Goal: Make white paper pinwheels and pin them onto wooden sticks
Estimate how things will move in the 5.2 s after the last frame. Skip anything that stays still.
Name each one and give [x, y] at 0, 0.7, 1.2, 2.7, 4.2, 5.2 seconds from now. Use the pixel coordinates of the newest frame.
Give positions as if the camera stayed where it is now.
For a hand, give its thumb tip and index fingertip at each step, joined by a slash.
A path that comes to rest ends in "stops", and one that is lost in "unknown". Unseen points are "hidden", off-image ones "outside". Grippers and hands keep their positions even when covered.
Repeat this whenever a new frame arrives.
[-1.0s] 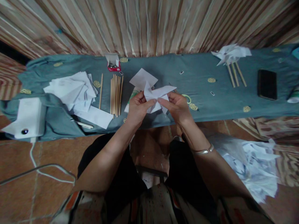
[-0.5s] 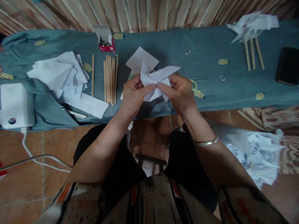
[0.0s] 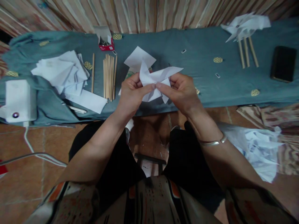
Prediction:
white paper pinwheel: [156, 83] [193, 91] [177, 85] [152, 77] [151, 74] [154, 82]
left hand: [159, 85]/[155, 77] [197, 96]/[187, 83] [185, 89]/[175, 79] [152, 78]/[149, 70] [153, 76]/[149, 68] [154, 83]/[153, 75]
right hand: [153, 85]/[156, 82] [192, 95]/[196, 99] [180, 89]/[179, 93] [175, 46]/[165, 71] [150, 75]/[152, 74] [99, 38]/[101, 42]

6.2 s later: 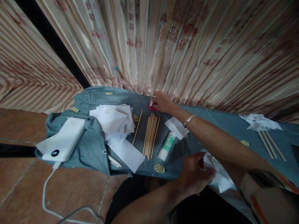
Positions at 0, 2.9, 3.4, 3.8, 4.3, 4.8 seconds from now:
white paper pinwheel: [218, 173] [217, 168] [200, 145] [210, 148] [221, 155] [220, 156]
left hand: [217, 174]/[216, 170] [214, 170]/[214, 163] [202, 148]/[194, 137] [213, 151]/[203, 140] [226, 160]/[216, 148] [227, 162]/[216, 149]

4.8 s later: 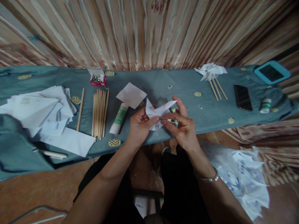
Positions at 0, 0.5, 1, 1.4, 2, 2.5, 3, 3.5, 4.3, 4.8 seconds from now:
white paper pinwheel: [159, 114] [159, 115] [158, 115] [158, 115] [160, 118] [158, 119] stops
left hand: [162, 118]/[157, 109] [163, 119]/[157, 109] [163, 119]/[156, 108] [162, 119]/[156, 108] [163, 121]/[159, 113] [161, 120]/[159, 117] stops
right hand: [163, 121]/[161, 121] [163, 121]/[163, 121] [161, 120]/[163, 121] [161, 120]/[165, 113] [161, 122]/[163, 119] [160, 121]/[161, 118] [160, 122]/[161, 119] stops

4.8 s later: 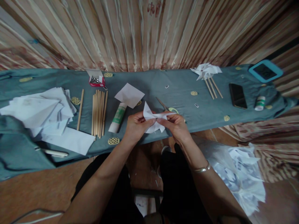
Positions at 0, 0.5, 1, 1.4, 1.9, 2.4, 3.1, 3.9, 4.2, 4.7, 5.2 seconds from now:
white paper pinwheel: [155, 119] [155, 121] [154, 124] [154, 122] [153, 122] [150, 122] [134, 119] [126, 115] [134, 113] [143, 113] [147, 126]
wooden stick: [105, 113] [105, 113] [105, 113] [105, 113] [105, 113] [105, 113] [105, 113] [105, 113] [103, 112] [105, 105] [122, 122]
left hand: [159, 121]/[155, 115] [158, 124]/[155, 118] [157, 126]/[154, 121] [157, 126]/[153, 120] [156, 124]/[152, 119] [153, 124]/[149, 119] [137, 121]/[135, 116] [119, 113]/[120, 109] [106, 109]/[106, 102] [104, 107]/[105, 100] [130, 121]/[133, 117]
right hand: [156, 120]/[157, 119] [154, 124]/[157, 123] [153, 125]/[156, 125] [152, 126]/[156, 126] [153, 124]/[152, 121] [150, 125]/[151, 123] [135, 121]/[134, 115] [126, 118]/[127, 114] [134, 115]/[135, 111] [143, 115]/[142, 110] [151, 128]/[150, 125]

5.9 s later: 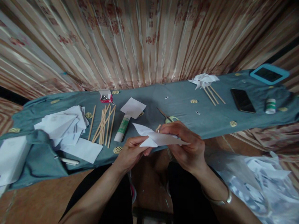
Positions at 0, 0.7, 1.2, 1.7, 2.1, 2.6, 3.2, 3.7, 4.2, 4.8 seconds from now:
white paper pinwheel: [156, 138] [156, 138] [159, 128] [154, 124] [153, 124] [156, 122] [159, 123] [158, 128] [158, 132] [161, 130]
wooden stick: [150, 139] [151, 139] hidden hidden hidden hidden hidden [155, 132] stops
left hand: [154, 143]/[153, 149] [153, 144]/[152, 150] [152, 140]/[155, 140] [150, 137]/[150, 141] [149, 136]/[150, 140] [149, 135]/[154, 133] [152, 134]/[153, 129] [156, 135]/[157, 133] [157, 139]/[156, 139] [157, 141]/[157, 134]
right hand: [165, 138]/[159, 135] [162, 138]/[158, 137] [159, 129]/[159, 129] [154, 126]/[154, 123] [153, 124]/[153, 122] [157, 123]/[156, 121] [161, 124]/[160, 122] [167, 131]/[163, 128] [167, 133]/[161, 131] [166, 130]/[163, 128]

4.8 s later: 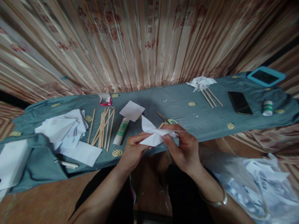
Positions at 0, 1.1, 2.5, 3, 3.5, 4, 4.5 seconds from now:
white paper pinwheel: [158, 134] [153, 138] [136, 133] [142, 106] [152, 101] [164, 108] [160, 106]
wooden stick: [154, 136] [144, 175] [137, 167] [143, 136] [151, 128] [157, 134] [157, 130]
metal thumbtack: hidden hidden [136, 133] [142, 106] [152, 101] [164, 108] [160, 106]
left hand: [155, 144]/[155, 137] [152, 156]/[151, 145] [139, 149]/[137, 144] [145, 123]/[143, 119] [153, 124]/[151, 121] [160, 131]/[159, 127] [160, 129]/[158, 126]
right hand: [163, 134]/[160, 132] [154, 142]/[152, 136] [144, 131]/[147, 132] [140, 146]/[145, 148] [150, 134]/[153, 138] [174, 110]/[174, 113] [167, 114]/[169, 117]

